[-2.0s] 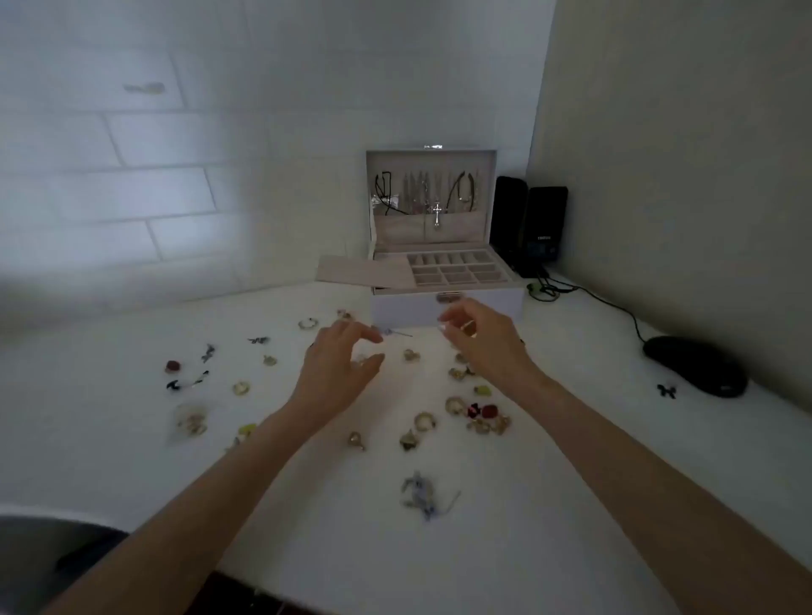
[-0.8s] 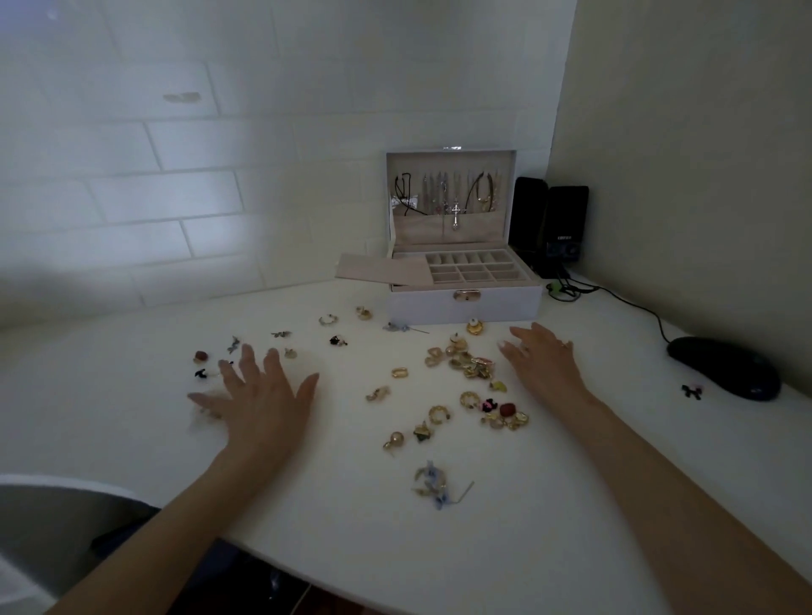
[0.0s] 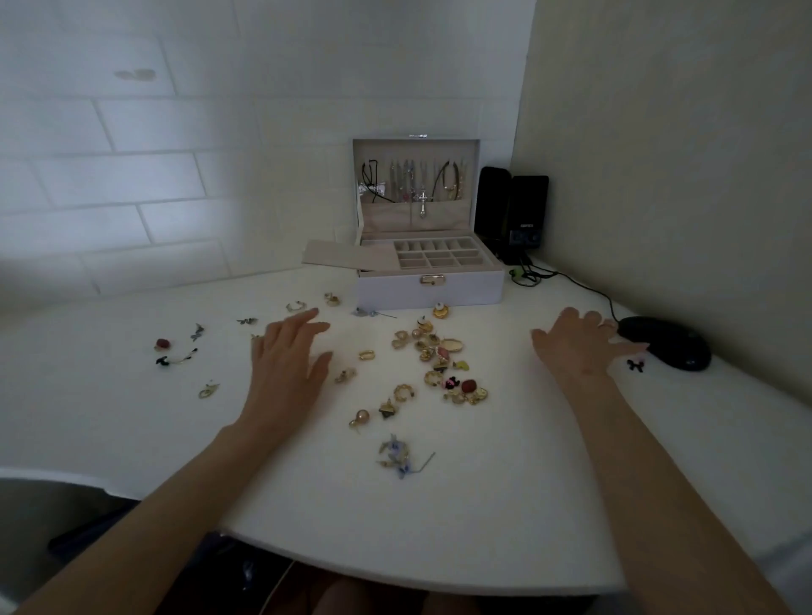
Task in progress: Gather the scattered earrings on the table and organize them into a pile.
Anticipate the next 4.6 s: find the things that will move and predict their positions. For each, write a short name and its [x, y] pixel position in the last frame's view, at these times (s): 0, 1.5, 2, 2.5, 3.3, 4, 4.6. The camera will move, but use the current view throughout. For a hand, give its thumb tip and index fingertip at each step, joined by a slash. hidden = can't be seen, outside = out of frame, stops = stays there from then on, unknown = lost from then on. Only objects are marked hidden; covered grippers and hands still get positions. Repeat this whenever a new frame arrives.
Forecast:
pile of assorted earrings: [425, 368] [425, 368] [411, 364] [407, 364] [408, 377] [428, 372] [426, 392]
blue butterfly earrings: [397, 457] [397, 457] [397, 457] [397, 457] [397, 457] [406, 441] [413, 428]
black bow earring: [636, 365] [471, 345] [471, 345] [471, 347] [474, 354] hidden hidden
left hand: [326, 354]/[323, 330] [238, 309]/[201, 316] [331, 282]/[335, 287] [371, 305]/[376, 309] [322, 389]/[318, 319] [430, 407]/[401, 329] [414, 346]/[416, 340]
right hand: [543, 334]/[567, 327] [477, 308]/[470, 302] [457, 310]/[445, 305] [434, 301]/[426, 300] [479, 319]/[460, 314] [446, 333]/[430, 325] [437, 337]/[411, 354]

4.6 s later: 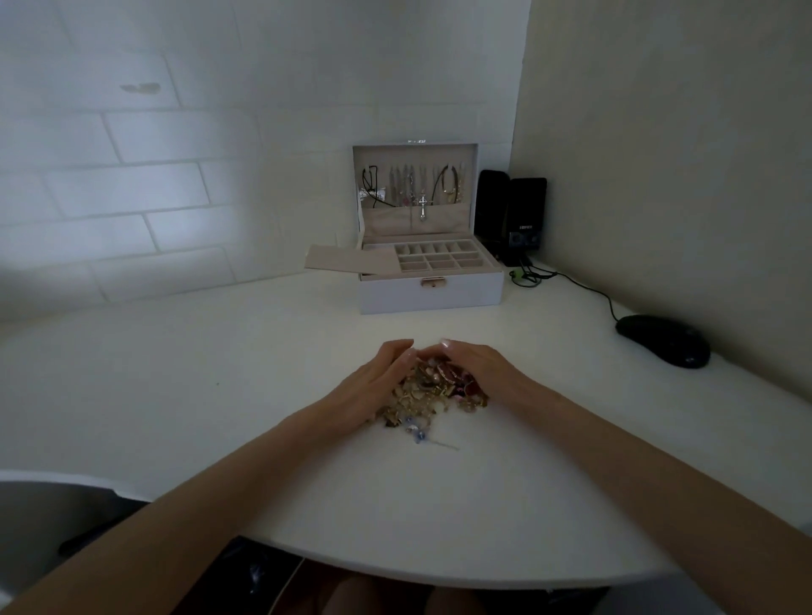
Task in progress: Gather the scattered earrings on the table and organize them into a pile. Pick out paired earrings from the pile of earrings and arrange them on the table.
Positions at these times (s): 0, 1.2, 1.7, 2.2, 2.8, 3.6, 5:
pile of assorted earrings: [428, 393] [448, 451] [460, 440] [427, 445] [416, 444] stops
pink oval earring: hidden hidden hidden [432, 416] [426, 377] [371, 368] [341, 321]
pink oval earring: hidden hidden hidden hidden hidden [436, 383] [361, 320]
blue butterfly earrings: [415, 429] [423, 504] [413, 488] [404, 473] stops
left hand: [415, 348]/[417, 342] [440, 441]/[440, 396] [453, 482]/[447, 402] [439, 417]/[434, 404] [431, 381]/[439, 368] [375, 360]/[378, 349] [348, 324]/[341, 316]
right hand: [437, 338]/[413, 356] [474, 434]/[454, 401] [499, 479]/[480, 394] [444, 440]/[437, 408] [433, 381]/[430, 367] [434, 374]/[430, 378] [356, 323]/[363, 315]

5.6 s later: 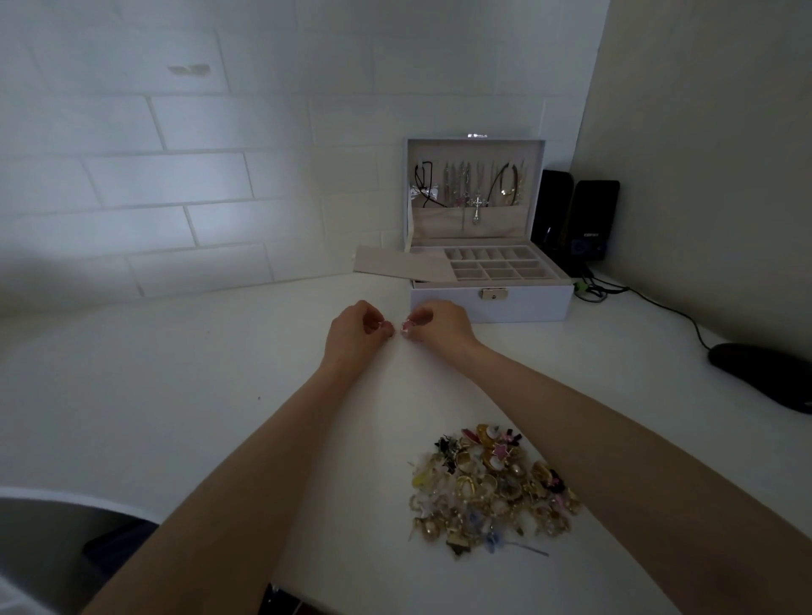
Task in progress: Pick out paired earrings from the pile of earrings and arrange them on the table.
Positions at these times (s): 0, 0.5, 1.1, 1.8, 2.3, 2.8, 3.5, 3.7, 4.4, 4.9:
orange and gold earring: hidden hidden [479, 439] [466, 371] [462, 361] [411, 353] [394, 348] stops
orange and gold earring: hidden hidden hidden hidden [484, 449] [473, 373] [411, 348] stops
left hand: [390, 327]/[379, 323] [395, 327]/[382, 316] [461, 375]/[473, 375] [466, 383]/[470, 362] [459, 363]/[476, 348] [415, 351]/[408, 344] [397, 340]/[392, 337] [396, 338]/[388, 335] [471, 399]/[461, 402] [479, 448]/[481, 441]
right hand: [404, 328]/[409, 324] [412, 326]/[421, 315] [474, 449]/[468, 431] [496, 445]/[492, 406] [480, 450]/[471, 447] [471, 373]/[462, 362] [417, 344]/[416, 339] [418, 344]/[416, 337] [510, 494]/[497, 477] [498, 454]/[496, 449]

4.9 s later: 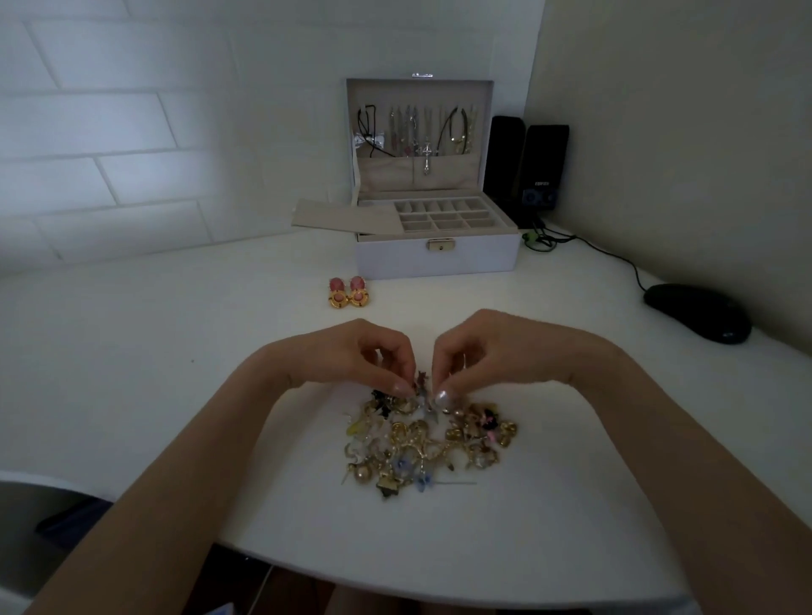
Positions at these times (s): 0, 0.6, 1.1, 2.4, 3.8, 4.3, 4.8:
black and white cameo earring: [444, 399] [459, 349] [462, 342] [441, 325] [359, 312] stops
black and white cameo earring: hidden hidden [453, 400] [405, 314] [341, 312] stops
left hand: [415, 393]/[417, 386] [448, 398]/[450, 384] [449, 398]/[475, 392] [398, 308]/[409, 310] [338, 307]/[335, 306] [335, 291]/[327, 297] [409, 364]/[399, 361]
right hand: [432, 397]/[432, 393] [455, 353]/[435, 341] [460, 347]/[447, 339] [440, 328]/[431, 316] [356, 312]/[364, 308] [377, 303]/[384, 302] [430, 366]/[427, 361]

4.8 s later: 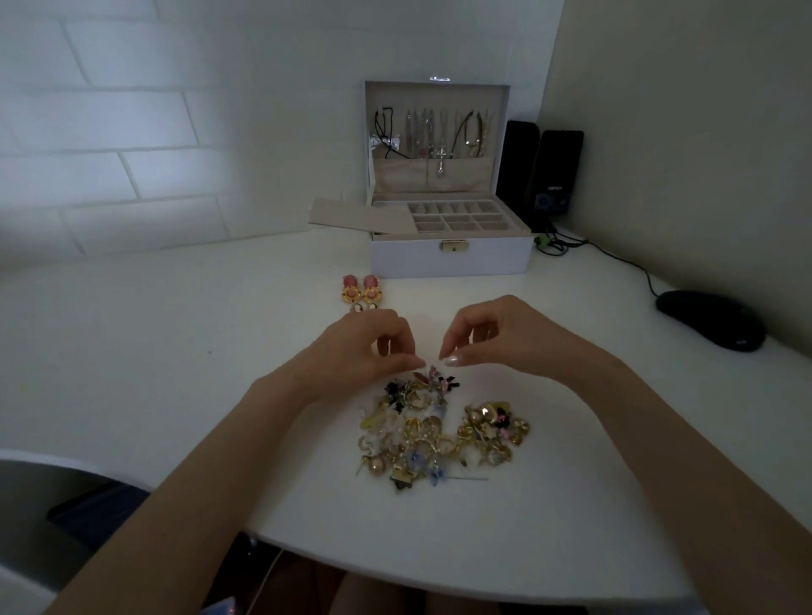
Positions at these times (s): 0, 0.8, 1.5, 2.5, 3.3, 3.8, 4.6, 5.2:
pearl hoop earring: hidden hidden hidden [466, 395] [464, 374] [466, 361] [480, 314] [452, 339]
left hand: [423, 361]/[412, 359] [426, 377]/[418, 370] [429, 365]/[414, 361] [402, 387]/[420, 380] [408, 415]/[424, 378] [430, 400]/[426, 387] [438, 402]/[442, 363] [369, 374]/[389, 363]
right hand: [443, 364]/[441, 358] [450, 396]/[441, 387] [446, 412]/[437, 406] [467, 407]/[463, 393] [460, 379]/[438, 380] [465, 360]/[457, 355] [484, 317]/[471, 306] [449, 345]/[447, 333]

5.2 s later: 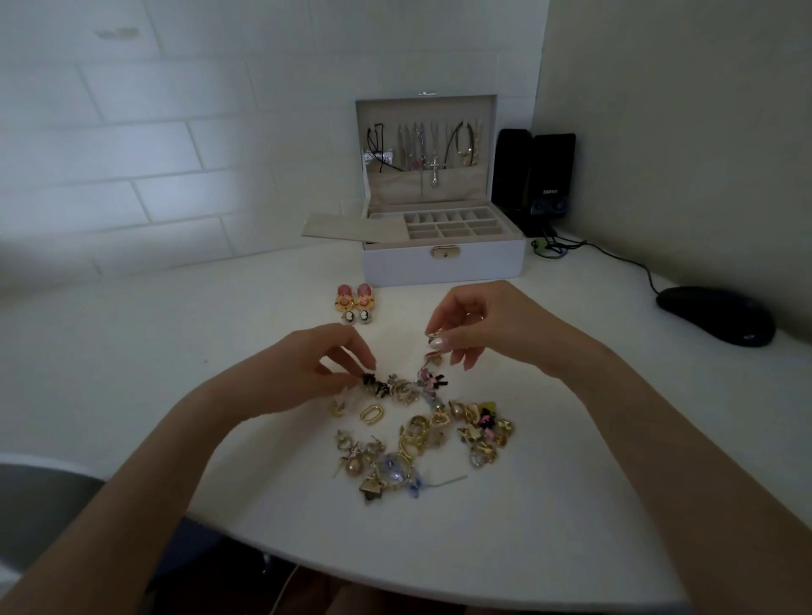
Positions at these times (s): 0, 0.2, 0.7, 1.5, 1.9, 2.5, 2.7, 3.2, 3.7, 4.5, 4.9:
pearl hoop earring: [434, 340] [436, 342] [436, 343] [432, 356] [433, 374] [431, 366] [431, 352] [382, 324] [367, 332] stops
pearl hoop earring: hidden hidden hidden hidden [415, 440] [410, 378] [368, 336] [346, 332] stops
left hand: [353, 377]/[373, 366] [341, 383]/[363, 366] [408, 392]/[408, 384] [415, 423]/[406, 408] [422, 452]/[421, 429] [402, 385]/[402, 389] [370, 337]/[362, 345] [345, 331]/[342, 335] [345, 332]/[348, 328] [363, 364]/[362, 369] [370, 402]/[380, 383]
right hand: [431, 345]/[429, 334] [431, 343]/[430, 333] [431, 343]/[428, 336] [430, 355]/[426, 351] [434, 372]/[429, 371] [433, 363]/[421, 362] [435, 348]/[423, 346] [385, 323]/[383, 316] [372, 318]/[370, 318] [392, 406]/[392, 405] [425, 353]/[427, 350]

